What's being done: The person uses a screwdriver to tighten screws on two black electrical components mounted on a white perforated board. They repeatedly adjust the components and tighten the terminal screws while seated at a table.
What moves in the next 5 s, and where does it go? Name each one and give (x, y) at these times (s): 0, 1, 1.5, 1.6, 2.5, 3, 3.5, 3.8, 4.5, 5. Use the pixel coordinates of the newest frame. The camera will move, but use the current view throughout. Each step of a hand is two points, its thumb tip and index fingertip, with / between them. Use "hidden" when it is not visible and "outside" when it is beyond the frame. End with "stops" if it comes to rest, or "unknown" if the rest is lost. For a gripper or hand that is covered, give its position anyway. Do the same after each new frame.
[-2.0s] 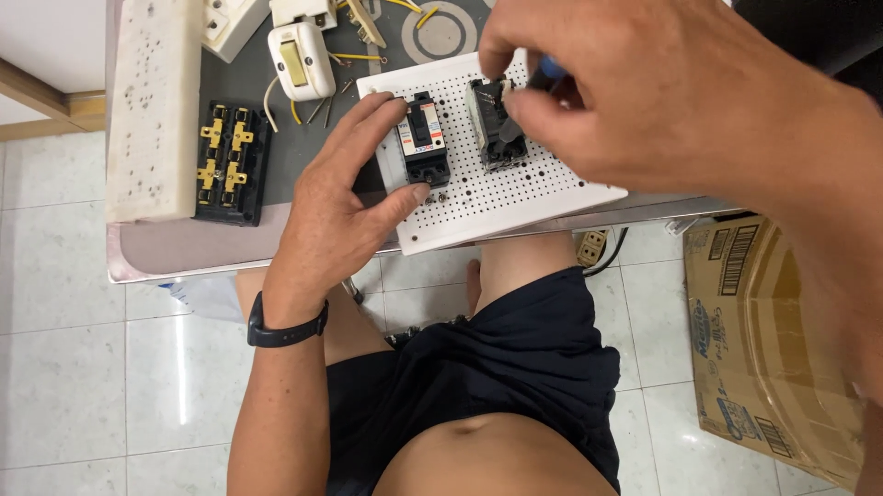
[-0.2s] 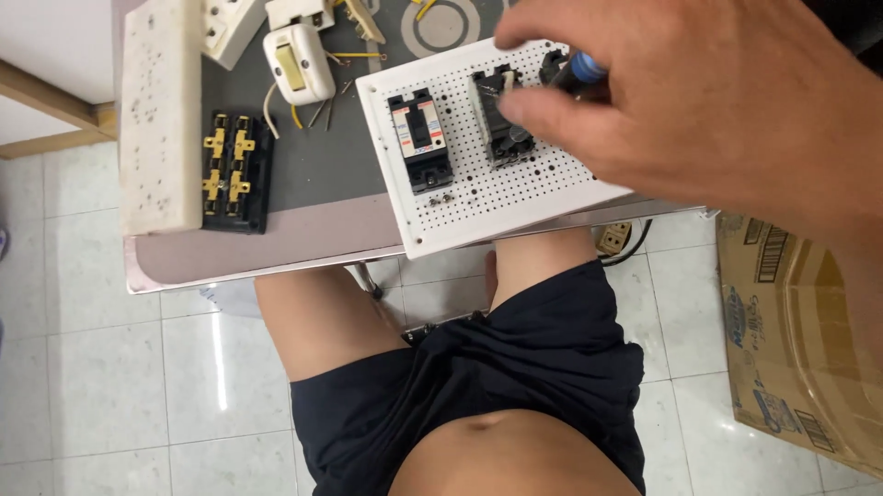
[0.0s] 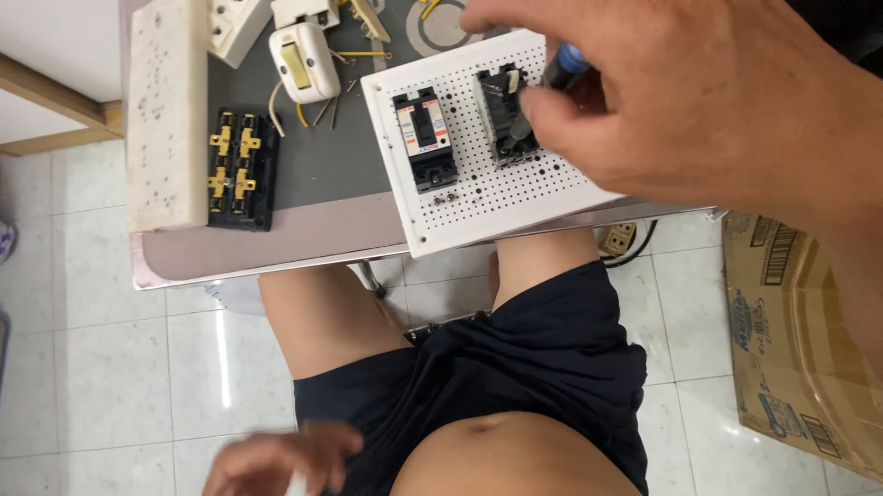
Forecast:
black precision screwdriver with blue cap: (548, 88) (548, 81) (530, 83) (536, 79) (517, 89) (553, 77) (551, 64) (561, 61) (538, 71) (537, 74)
left hand: outside/(316, 482) (422, 178)/(342, 105) (441, 183)/(379, 92) (440, 183)/(380, 94) (441, 179)/(378, 92) (443, 181)/(384, 95) (436, 180)/(383, 99) (434, 180)/(385, 97) (429, 179)/(386, 102) (428, 179)/(391, 107)
right hand: (553, 80)/(486, 18) (509, 61)/(498, 33) (537, 82)/(444, 14) (492, 83)/(476, 25) (512, 80)/(433, 2) (512, 75)/(503, 10) (541, 55)/outside (532, 49)/outside (529, 74)/outside (524, 75)/(468, 4)

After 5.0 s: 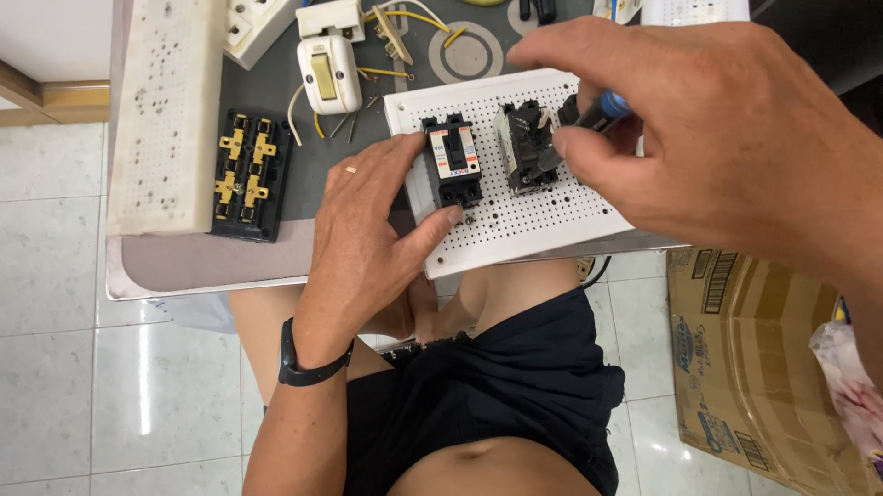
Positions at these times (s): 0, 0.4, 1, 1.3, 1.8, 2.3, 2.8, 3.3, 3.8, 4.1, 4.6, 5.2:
black precision screwdriver with blue cap: (582, 127) (595, 124) (594, 125) (591, 126) (590, 127) (605, 122) (593, 142) (574, 158) (580, 160) (582, 161) (573, 170) (583, 162)
small metal screw: hidden hidden hidden hidden hidden (537, 182) (500, 197) (486, 203) (492, 203) stops
right hand: (570, 125)/(525, 56) (550, 116)/(552, 62) (557, 136)/(543, 37) (556, 139)/(540, 47) (598, 126)/(531, 55) (611, 118)/(528, 20) (576, 129)/(548, 88) (558, 148)/(530, 83) (567, 152)/(535, 90) (568, 151)/(541, 99) (567, 157)/(529, 115) (577, 148)/(539, 107)

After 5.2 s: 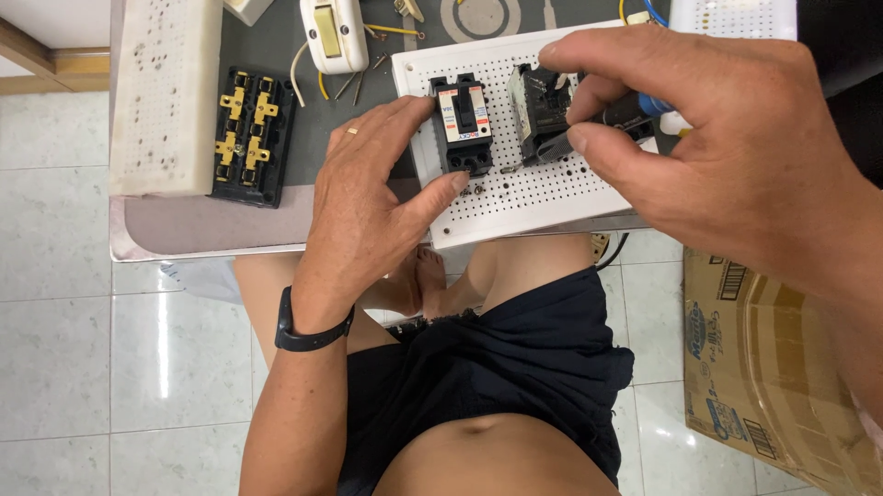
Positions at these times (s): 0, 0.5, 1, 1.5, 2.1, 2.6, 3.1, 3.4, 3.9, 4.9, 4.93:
black precision screwdriver with blue cap: (602, 124) (594, 123) (581, 122) (589, 124) (608, 130) (629, 135) (629, 148) (632, 151) (627, 162) (626, 174) (626, 174)
right hand: (595, 109)/(555, 61) (591, 110)/(546, 63) (582, 104)/(534, 58) (573, 110)/(552, 53) (605, 118)/(605, 49) (618, 122)/(633, 67) (622, 140)/(644, 83) (629, 141)/(655, 84) (628, 153)/(654, 102) (629, 164)/(650, 125) (628, 162)/(648, 123)

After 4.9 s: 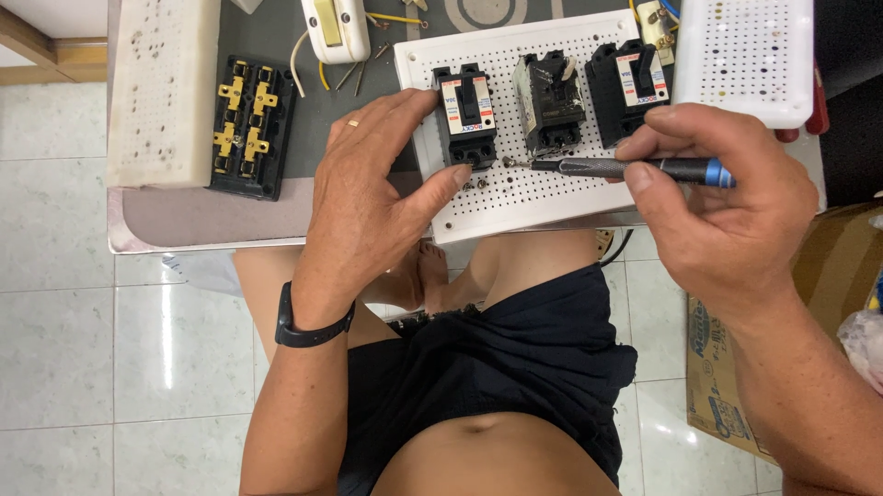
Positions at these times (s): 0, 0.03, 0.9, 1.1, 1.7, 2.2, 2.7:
black precision screwdriver with blue cap: (632, 168) (632, 168) (632, 145) (627, 139) (589, 118) (557, 113) (507, 144)
right hand: (635, 157)/(658, 117) (634, 156)/(656, 114) (632, 131)/(637, 74) (625, 126)/(625, 67) (587, 101)/(531, 54) (564, 91)/(494, 54) (508, 143)/(441, 127)

